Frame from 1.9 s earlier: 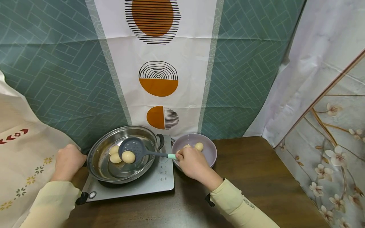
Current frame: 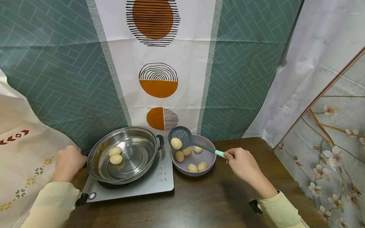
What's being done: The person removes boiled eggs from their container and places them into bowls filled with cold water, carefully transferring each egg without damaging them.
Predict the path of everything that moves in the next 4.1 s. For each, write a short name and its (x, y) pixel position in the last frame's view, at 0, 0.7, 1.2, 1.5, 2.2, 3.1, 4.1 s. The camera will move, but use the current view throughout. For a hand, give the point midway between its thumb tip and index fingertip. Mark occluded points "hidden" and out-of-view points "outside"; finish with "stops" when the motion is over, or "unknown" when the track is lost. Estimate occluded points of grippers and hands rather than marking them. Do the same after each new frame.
gray slotted spoon with mint handle: (196, 144) (203, 154) (203, 155) (203, 155) (202, 155) (203, 153) (203, 151)
pale boiled egg: (176, 143) (184, 154) (185, 157) (184, 158) (185, 159) (187, 167) (187, 167)
right hand: (224, 157) (231, 166) (229, 164) (228, 165) (227, 165) (228, 163) (228, 161)

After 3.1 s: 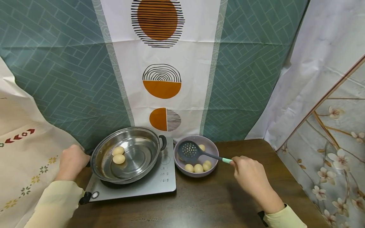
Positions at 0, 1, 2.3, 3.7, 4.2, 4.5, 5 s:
gray slotted spoon with mint handle: (205, 154) (205, 152) (159, 139) (142, 155) (138, 160) (135, 165) (137, 169)
pale boiled egg: (119, 159) (119, 159) (119, 159) (115, 162) (110, 170) (112, 175) (123, 175)
right hand: (231, 164) (231, 163) (184, 153) (163, 166) (159, 168) (159, 172) (163, 172)

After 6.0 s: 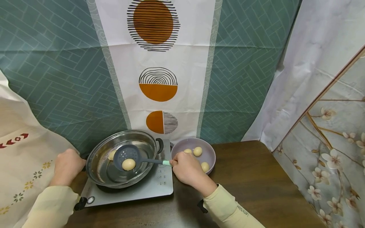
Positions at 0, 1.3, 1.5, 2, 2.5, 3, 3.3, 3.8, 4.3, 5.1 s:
gray slotted spoon with mint handle: (144, 160) (163, 148) (169, 146) (187, 144) (198, 148) (204, 154) (205, 156) stops
pale boiled egg: (128, 165) (147, 150) (153, 149) (172, 144) (184, 148) (190, 154) (192, 157) (190, 161) stops
right hand: (170, 166) (190, 159) (196, 158) (214, 157) (225, 162) (229, 167) (230, 168) (229, 170) stops

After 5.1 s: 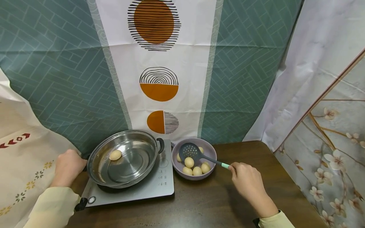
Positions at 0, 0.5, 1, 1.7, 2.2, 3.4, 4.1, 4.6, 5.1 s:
gray slotted spoon with mint handle: (204, 157) (204, 153) (203, 151) (203, 150) (201, 148) (156, 140) (143, 151) (138, 156) (136, 164)
pale boiled egg: (115, 155) (115, 155) (115, 155) (115, 155) (115, 155) (115, 155) (115, 155) (111, 158) (110, 174)
right hand: (229, 169) (229, 167) (229, 165) (229, 163) (226, 161) (177, 153) (160, 165) (156, 167) (156, 173)

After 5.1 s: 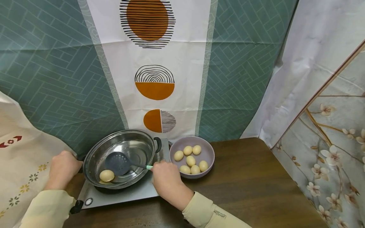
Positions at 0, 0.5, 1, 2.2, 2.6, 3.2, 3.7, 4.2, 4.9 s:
gray slotted spoon with mint handle: (132, 165) (131, 171) (130, 172) (146, 151) (151, 153) (171, 141) (195, 141) (203, 154) (203, 159)
pale boiled egg: (107, 175) (109, 180) (110, 178) (132, 151) (137, 154) (158, 140) (181, 139) (190, 152) (185, 159)
right hand: (153, 173) (154, 177) (155, 174) (174, 161) (178, 161) (200, 154) (222, 156) (228, 167) (227, 170)

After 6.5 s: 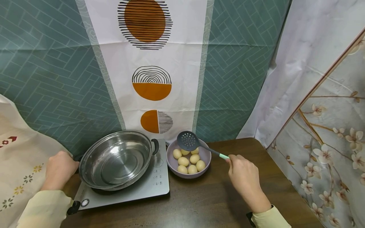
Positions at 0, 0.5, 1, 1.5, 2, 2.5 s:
gray slotted spoon with mint handle: (203, 146) (203, 148) (217, 142) (235, 151) (237, 154) (236, 158)
right hand: (227, 162) (227, 163) (239, 162) (253, 170) (251, 174) (246, 180)

